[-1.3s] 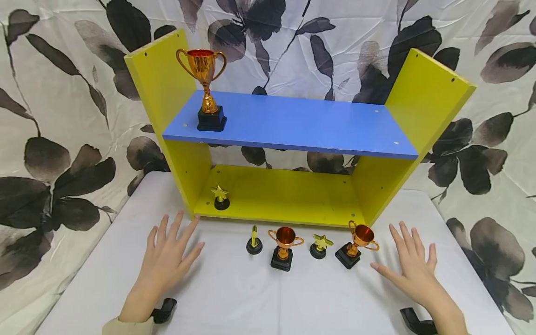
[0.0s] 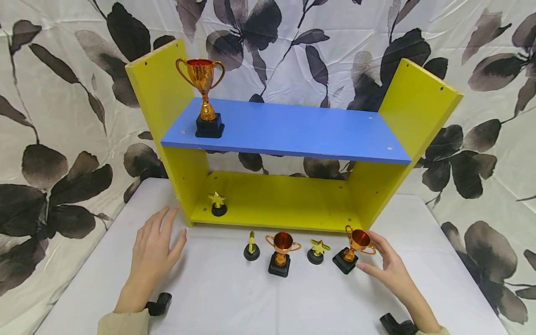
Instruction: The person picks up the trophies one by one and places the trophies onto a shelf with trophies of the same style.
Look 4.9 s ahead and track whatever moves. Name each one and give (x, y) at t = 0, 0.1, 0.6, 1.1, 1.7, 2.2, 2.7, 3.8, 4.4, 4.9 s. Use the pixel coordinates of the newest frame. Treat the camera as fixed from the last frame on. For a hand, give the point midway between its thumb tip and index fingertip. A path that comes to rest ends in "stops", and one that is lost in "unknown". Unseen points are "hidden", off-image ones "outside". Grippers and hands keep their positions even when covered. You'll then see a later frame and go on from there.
copper-gold cup trophy with black base: (353, 250) (353, 250) (353, 250) (353, 250) (353, 250) (355, 251) (357, 247) (365, 239) (366, 234) (368, 227)
left hand: (174, 219) (173, 218) (170, 212) (173, 209) (181, 212) stops
right hand: (352, 245) (351, 246) (345, 248) (343, 248) (341, 248) (342, 248) (345, 245) (353, 237) (354, 233) (355, 226)

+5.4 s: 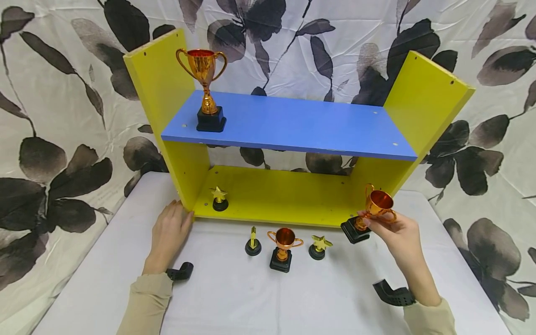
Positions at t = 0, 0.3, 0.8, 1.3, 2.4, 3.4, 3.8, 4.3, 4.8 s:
copper-gold cup trophy with black base: (368, 216) (366, 211) (359, 203) (352, 197) (347, 187) (338, 180) (337, 174) (335, 162) (331, 150)
right hand: (356, 214) (353, 210) (346, 205) (338, 198) (334, 189) (325, 182) (325, 176) (323, 165) (318, 154)

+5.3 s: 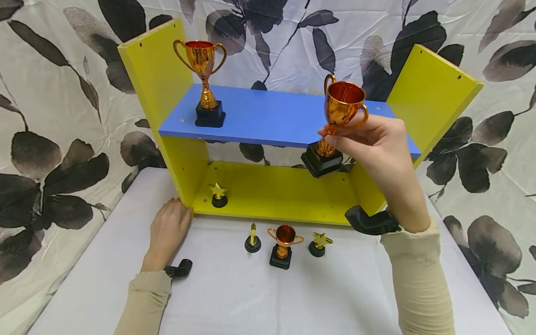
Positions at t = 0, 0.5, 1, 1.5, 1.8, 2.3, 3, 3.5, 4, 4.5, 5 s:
copper-gold cup trophy with black base: (334, 128) (328, 107) (319, 91) (312, 92) (310, 89) (304, 94) stops
right hand: (320, 132) (314, 112) (306, 96) (299, 95) (297, 91) (291, 97) (290, 98) (284, 108) stops

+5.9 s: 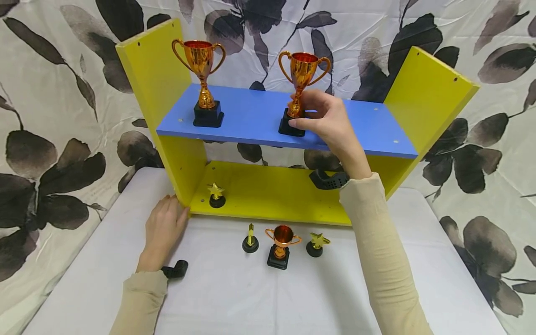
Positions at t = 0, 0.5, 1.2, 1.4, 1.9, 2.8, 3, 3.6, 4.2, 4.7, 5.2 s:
right hand: (284, 110) (294, 101) (292, 113) (293, 114) (303, 116) (308, 170) (302, 186) (285, 229) (275, 243) (270, 250) (269, 252)

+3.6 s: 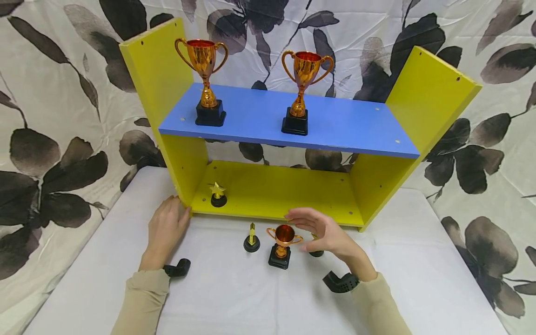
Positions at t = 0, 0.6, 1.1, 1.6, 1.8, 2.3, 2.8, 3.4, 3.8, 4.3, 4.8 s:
right hand: (286, 229) (276, 242) (271, 249) stops

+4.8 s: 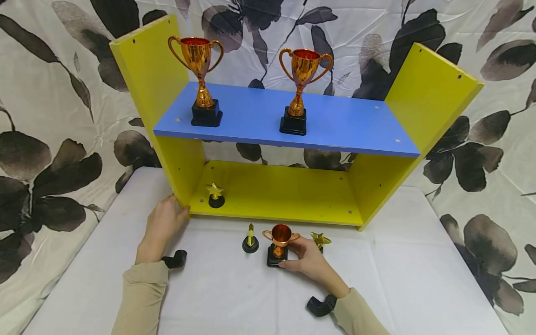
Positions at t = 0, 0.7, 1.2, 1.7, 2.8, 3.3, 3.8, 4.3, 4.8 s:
copper-gold cup trophy with black base: (279, 246) (277, 243) (278, 242) (280, 237) (286, 229) (286, 228) (288, 222) (289, 220) (292, 217)
right hand: (271, 253) (270, 251) (271, 251) (272, 246) (277, 237) (277, 237) (279, 232) (280, 232) (283, 229)

